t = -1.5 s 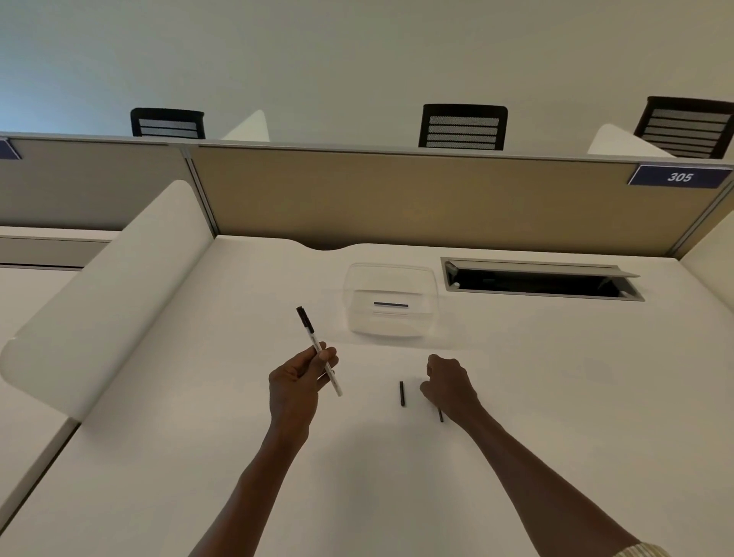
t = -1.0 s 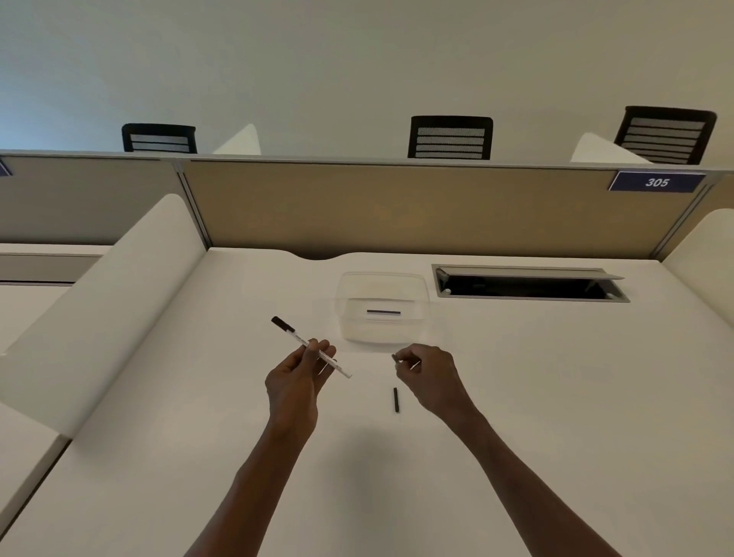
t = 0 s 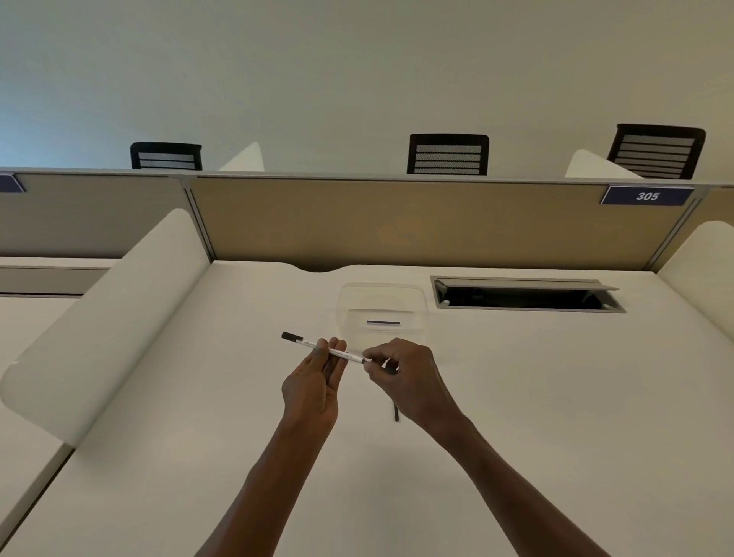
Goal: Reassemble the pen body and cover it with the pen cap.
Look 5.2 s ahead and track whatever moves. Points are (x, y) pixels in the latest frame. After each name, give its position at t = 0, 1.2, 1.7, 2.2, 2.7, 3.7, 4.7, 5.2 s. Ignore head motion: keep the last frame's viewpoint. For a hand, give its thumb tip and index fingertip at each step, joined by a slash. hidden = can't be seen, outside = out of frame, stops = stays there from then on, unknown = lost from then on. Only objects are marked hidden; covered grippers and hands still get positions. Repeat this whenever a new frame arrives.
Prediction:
white pen with black cap: (323, 348) (350, 356) (356, 348) (354, 351) (331, 357) (328, 362) (342, 359) (348, 368)
thin black pen part: (378, 363) (389, 329) (377, 329) hidden hidden hidden hidden hidden
short black pen part: (396, 410) (396, 410) (396, 410) (396, 410) (396, 410) (396, 400) (369, 340) (377, 350)
left hand: (325, 345)/(332, 344) (362, 358)/(367, 340) (366, 352)/(369, 330) (363, 356)/(366, 336) (341, 356)/(344, 341) (332, 361)/(342, 343) (347, 358)/(358, 342) (356, 365)/(369, 349)
right hand: (366, 361)/(362, 352) (374, 337)/(381, 330) (367, 348)/(372, 322) (365, 347)/(369, 331) (395, 388)/(397, 388) (402, 401)/(405, 407) (377, 336)/(374, 333) (376, 349)/(366, 345)

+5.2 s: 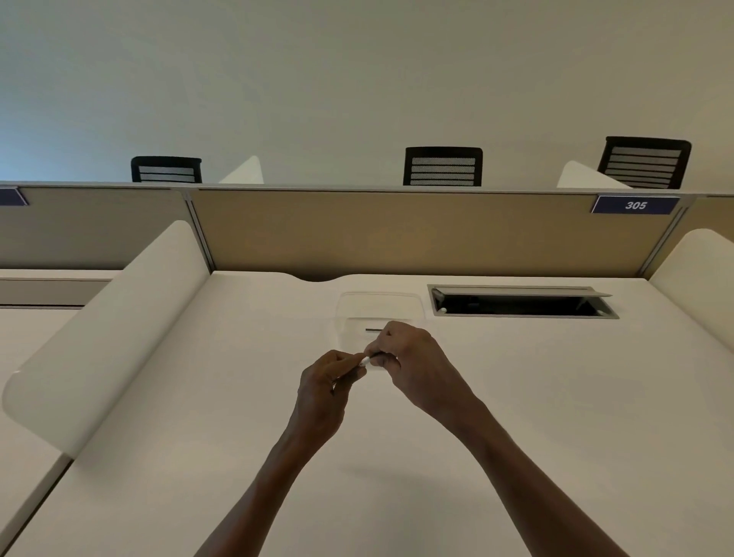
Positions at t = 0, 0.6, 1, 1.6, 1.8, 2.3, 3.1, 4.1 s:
white pen with black cap: (347, 373) (346, 374) (347, 362) (321, 359) stops
left hand: (356, 370)/(368, 354) (345, 370)/(360, 351) (356, 368)/(352, 338) (342, 351)/(352, 353) (340, 351)/(352, 354) (341, 356)/(352, 355) (335, 354)/(346, 349) (334, 357)/(345, 354)
right hand: (375, 354)/(365, 350) (366, 357)/(362, 353) (370, 352)/(367, 351) (366, 357)/(364, 344) (368, 356)/(365, 347) (369, 356)/(379, 375) (366, 354)/(376, 378) (367, 362)/(370, 381)

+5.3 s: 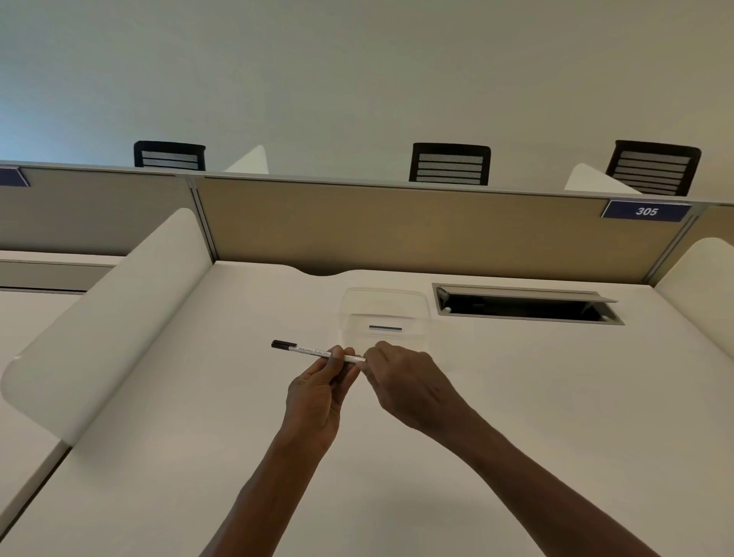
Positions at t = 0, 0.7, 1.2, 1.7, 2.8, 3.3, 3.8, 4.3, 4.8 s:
white pen with black cap: (320, 353) (314, 349) (312, 349) (313, 343) (321, 350) (336, 347) (403, 336) (404, 350) (405, 355)
left hand: (339, 352)/(350, 352) (332, 348)/(343, 346) (330, 348)/(340, 347) (330, 342)/(340, 341) (337, 348)/(348, 347) (348, 341)/(360, 345) (332, 380)/(341, 387) (344, 412)/(321, 385) (345, 412)/(322, 385)
right hand: (365, 367)/(379, 375) (353, 348)/(367, 368) (358, 349)/(358, 373) (352, 347)/(368, 367) (350, 341)/(356, 373) (355, 347)/(356, 340) (410, 295)/(398, 289) (406, 309)/(388, 322) (403, 305)/(409, 337)

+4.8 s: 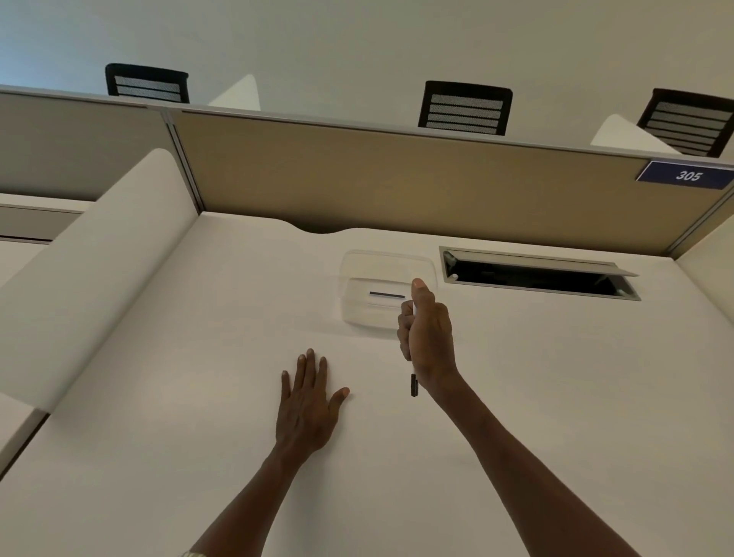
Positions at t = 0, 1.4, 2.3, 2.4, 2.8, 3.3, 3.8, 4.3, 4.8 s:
white pen with black cap: (414, 342) (414, 349) (403, 335) (402, 332) (425, 335) (412, 350) (389, 383) (394, 391) (386, 392)
left hand: (342, 387)/(318, 356) (343, 388)/(318, 357) (346, 366)/(345, 359) (355, 359)/(362, 361) (378, 371)/(376, 359) (382, 376)/(384, 369) (357, 356)/(360, 342) (344, 368)/(344, 347) (340, 380)/(338, 359)
right hand: (415, 283)/(420, 322) (412, 297)/(414, 335) (426, 287)/(409, 295) (427, 285)/(410, 293) (453, 292)/(435, 298) (458, 315)/(439, 321) (423, 417)/(418, 416) (406, 422)/(407, 427) (386, 420)/(392, 419)

